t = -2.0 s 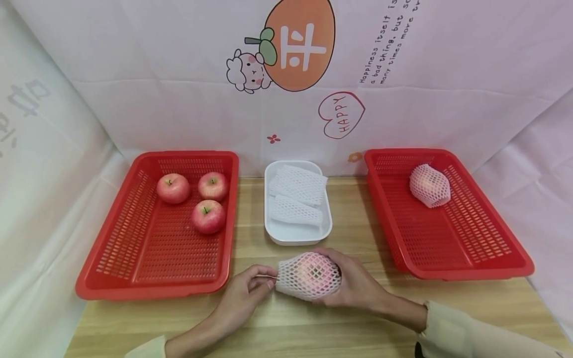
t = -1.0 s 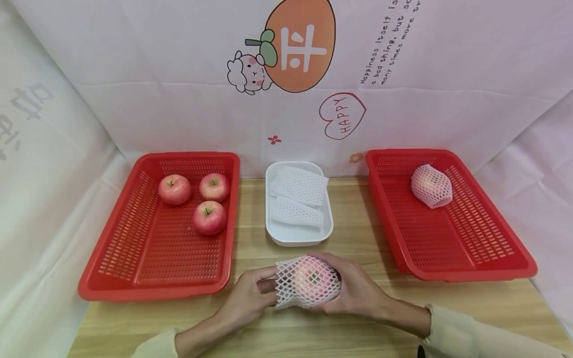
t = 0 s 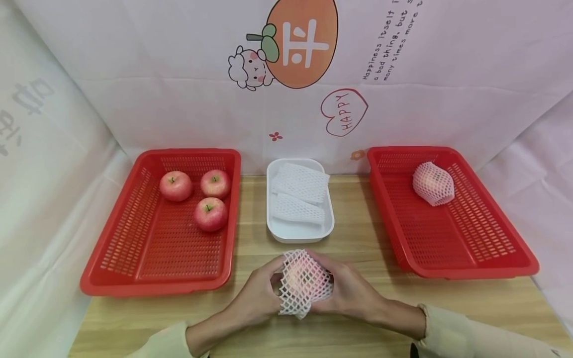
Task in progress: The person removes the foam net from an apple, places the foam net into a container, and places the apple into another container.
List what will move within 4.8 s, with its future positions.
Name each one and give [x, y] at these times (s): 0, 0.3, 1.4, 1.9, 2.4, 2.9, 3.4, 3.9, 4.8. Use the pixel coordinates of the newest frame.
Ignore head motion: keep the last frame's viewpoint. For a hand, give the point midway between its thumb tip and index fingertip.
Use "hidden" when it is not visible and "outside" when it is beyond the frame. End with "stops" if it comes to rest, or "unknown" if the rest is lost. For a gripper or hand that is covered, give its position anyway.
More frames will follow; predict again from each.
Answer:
red apple: [304, 276] [302, 277] [288, 271] [281, 272] [278, 273] [261, 263] [223, 239] [181, 207] [166, 205]
white foam net: [304, 282] [303, 283] [292, 274] [299, 270] [323, 230] [310, 202] [298, 201] [293, 211] [294, 216]
left hand: [296, 279] [295, 277] [282, 274] [286, 271] [284, 269] [267, 259] [228, 235] [184, 200] [170, 192]
right hand: [311, 277] [310, 279] [321, 272] [335, 261] [356, 224] [343, 191] [325, 192] [318, 202] [316, 219]

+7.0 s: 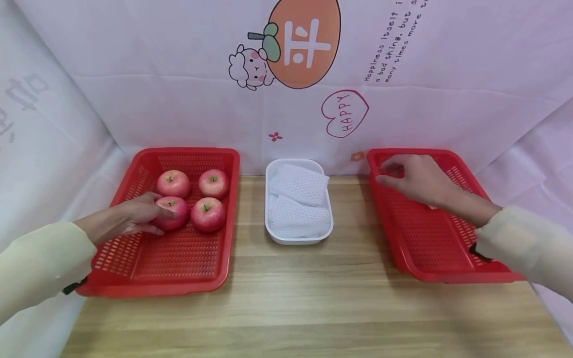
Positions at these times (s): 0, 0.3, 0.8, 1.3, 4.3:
left hand: [177, 206] [173, 209] [172, 207] [166, 203] [242, 225]
right hand: [386, 175] [414, 166] [444, 184] [444, 190] [430, 183]

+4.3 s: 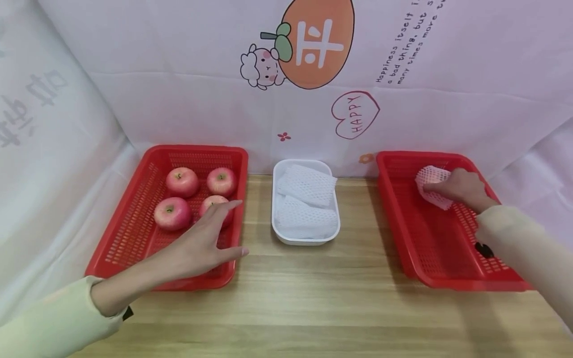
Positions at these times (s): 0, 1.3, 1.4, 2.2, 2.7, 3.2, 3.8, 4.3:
red apple: [435, 186] [408, 170] [402, 174] [354, 222] [329, 249] [317, 269] [312, 276] [319, 276]
white foam net: [435, 187] [404, 171] [398, 175] [351, 222] [325, 249] [313, 269] [308, 276] [315, 276]
left hand: [249, 224] [274, 244] [275, 245] [288, 268] [292, 281] [292, 285] [289, 285] [288, 282]
right hand: [440, 187] [411, 171] [403, 175] [358, 223] [333, 250] [322, 270] [318, 276] [322, 274]

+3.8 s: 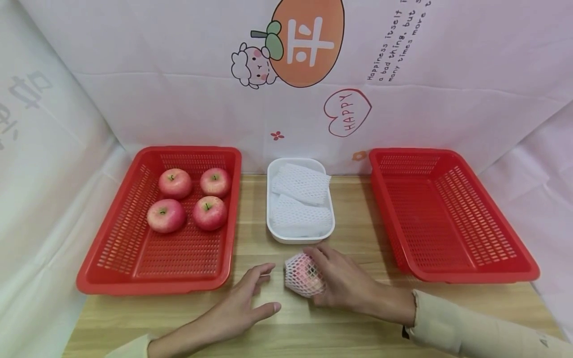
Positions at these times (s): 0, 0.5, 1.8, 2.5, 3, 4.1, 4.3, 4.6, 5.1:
red apple: [307, 274] [314, 274] [315, 274] [313, 278] [309, 278] [296, 280] [296, 280] [293, 278] [290, 278]
left hand: [284, 284] [283, 281] [287, 275] [293, 271] [301, 277] [299, 282] [298, 281] stops
right hand: [313, 274] [318, 273] [317, 275] [315, 279] [311, 279] [309, 279] [311, 278] [317, 277] [328, 275]

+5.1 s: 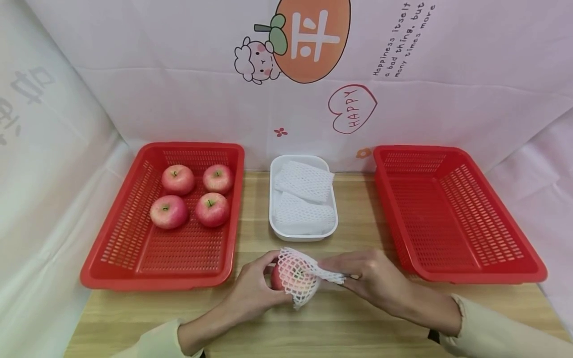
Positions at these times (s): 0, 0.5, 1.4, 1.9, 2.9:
red apple: [293, 276] [289, 282] [281, 287] [249, 265] [206, 234]
white foam net: [303, 275] [314, 261] [317, 185] [314, 174] [302, 179]
left hand: [299, 276] [300, 277] [290, 285] [257, 265] [214, 226]
right hand: [331, 274] [348, 256] [354, 184] [344, 164] [317, 168]

